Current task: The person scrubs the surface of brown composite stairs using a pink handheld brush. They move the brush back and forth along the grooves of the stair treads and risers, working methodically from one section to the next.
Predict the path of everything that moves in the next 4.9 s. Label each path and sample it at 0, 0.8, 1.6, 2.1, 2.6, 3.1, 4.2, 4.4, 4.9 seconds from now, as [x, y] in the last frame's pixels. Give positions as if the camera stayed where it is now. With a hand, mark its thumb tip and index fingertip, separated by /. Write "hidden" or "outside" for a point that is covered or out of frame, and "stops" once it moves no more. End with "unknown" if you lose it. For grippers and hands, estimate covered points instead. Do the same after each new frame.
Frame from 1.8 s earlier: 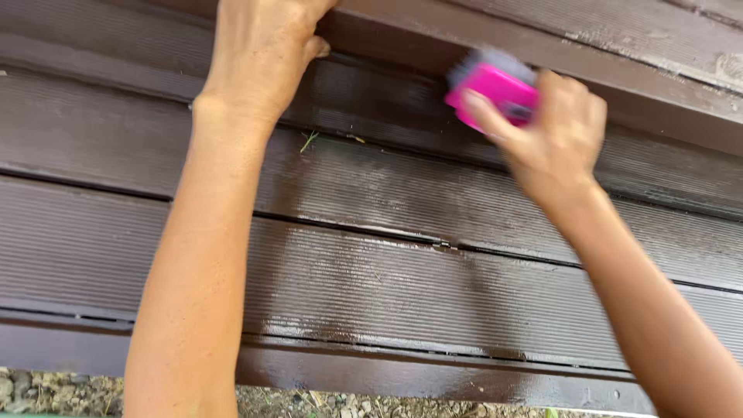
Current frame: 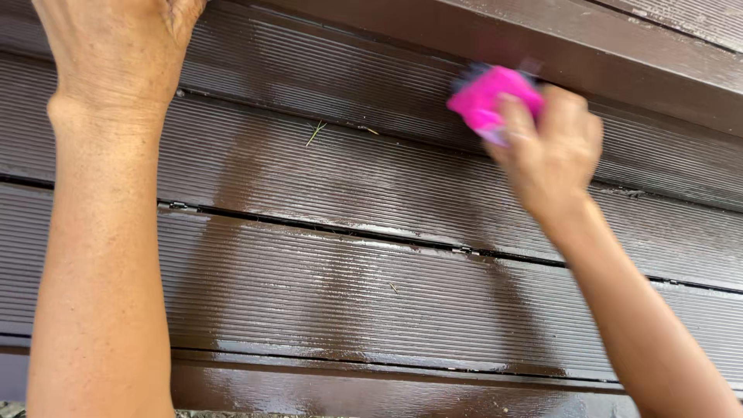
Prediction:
pink scrub brush: [496, 101] [584, 138] [653, 168] outside outside outside outside outside outside
right hand: [489, 132]/[502, 98] [575, 161]/[598, 134] [634, 191]/[708, 178] outside outside outside outside outside outside

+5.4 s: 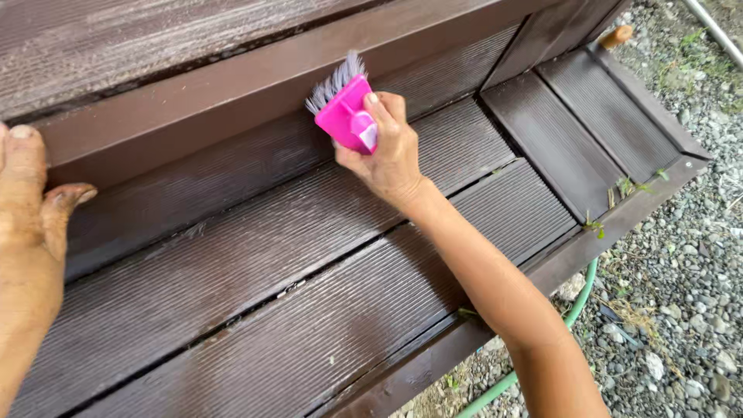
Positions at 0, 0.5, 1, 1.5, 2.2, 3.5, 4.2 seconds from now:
pink scrub brush: [347, 109] [480, 36] [368, 79] [238, 130] outside outside outside
left hand: [59, 177]/[48, 168] [80, 198]/[39, 168] [115, 150]/[64, 102] outside outside outside outside
right hand: [356, 126]/[393, 89] [447, 55]/[501, 40] [339, 98]/[387, 78] [197, 150]/[256, 128] outside outside outside

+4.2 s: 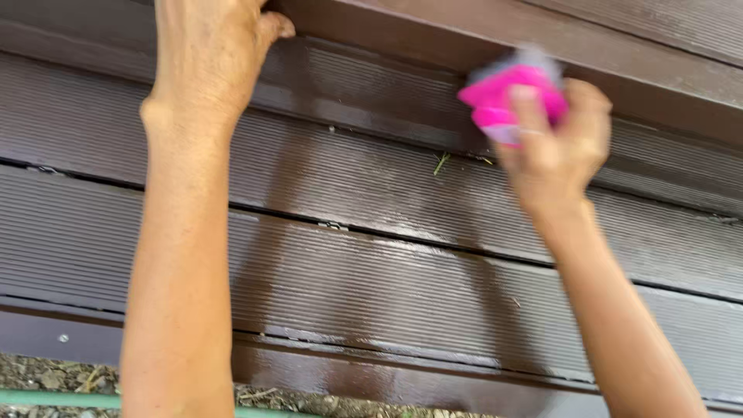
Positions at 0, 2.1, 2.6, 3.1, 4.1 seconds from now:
pink scrub brush: [514, 99] [609, 135] [618, 137] [639, 148] [630, 149]
right hand: [496, 116]/[511, 80] [561, 144]/[541, 125] [620, 158]/[607, 143] [640, 170]/[624, 155] [644, 169]/[638, 161]

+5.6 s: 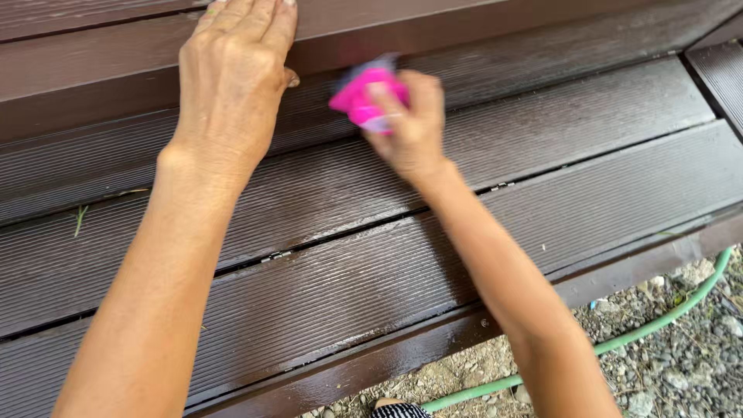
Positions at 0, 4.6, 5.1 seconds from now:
pink scrub brush: [370, 95] [147, 193] [117, 205]
right hand: [380, 119]/[390, 90] [172, 216]/[145, 210] [146, 229]/[129, 209]

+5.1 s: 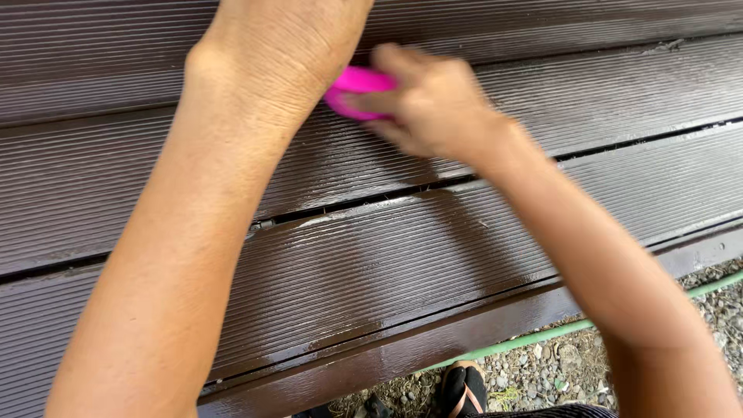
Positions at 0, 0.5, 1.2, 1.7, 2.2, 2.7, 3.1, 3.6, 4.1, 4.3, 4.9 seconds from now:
pink scrub brush: [363, 93] [369, 94] [426, 84] [439, 83] [413, 89] [522, 83] [683, 57] [644, 61] [563, 65] [394, 85] [249, 94]
right hand: [385, 126]/[380, 98] [391, 130]/[381, 109] [440, 117]/[420, 92] [460, 116]/[456, 92] [433, 118]/[432, 95] [540, 112]/[542, 90] [652, 91]/[660, 66] [624, 94]/[630, 75] [541, 91]/[541, 65] [397, 119]/[387, 97] [270, 128]/[244, 107]

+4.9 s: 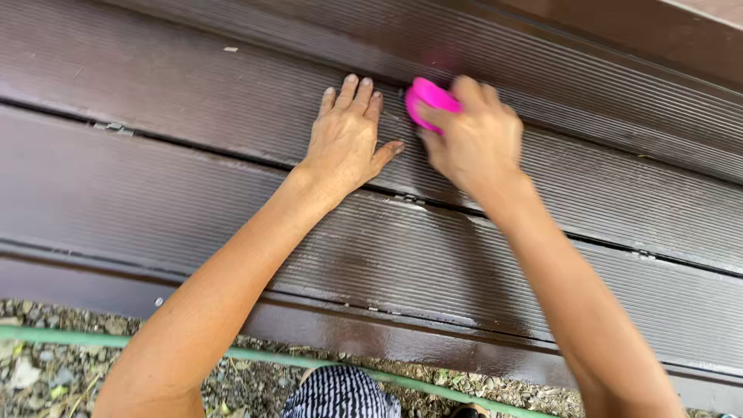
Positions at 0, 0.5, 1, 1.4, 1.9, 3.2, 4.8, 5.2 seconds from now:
pink scrub brush: [434, 106] [413, 99] [451, 109] [344, 80] [380, 88] [365, 74] [411, 98] [605, 155]
left hand: [400, 148]/[373, 93] [345, 140]/[286, 78] [337, 146]/[267, 82] [324, 154]/[259, 83] [318, 152]/[255, 81] [321, 146]/[258, 78] [274, 155]/[212, 93] [285, 135]/[239, 87]
right hand: [433, 137]/[426, 113] [403, 121]/[399, 96] [427, 126]/[426, 98] [354, 112]/[342, 86] [383, 125]/[365, 104] [365, 106]/[342, 89] [395, 122]/[365, 105] [562, 164]/[536, 158]

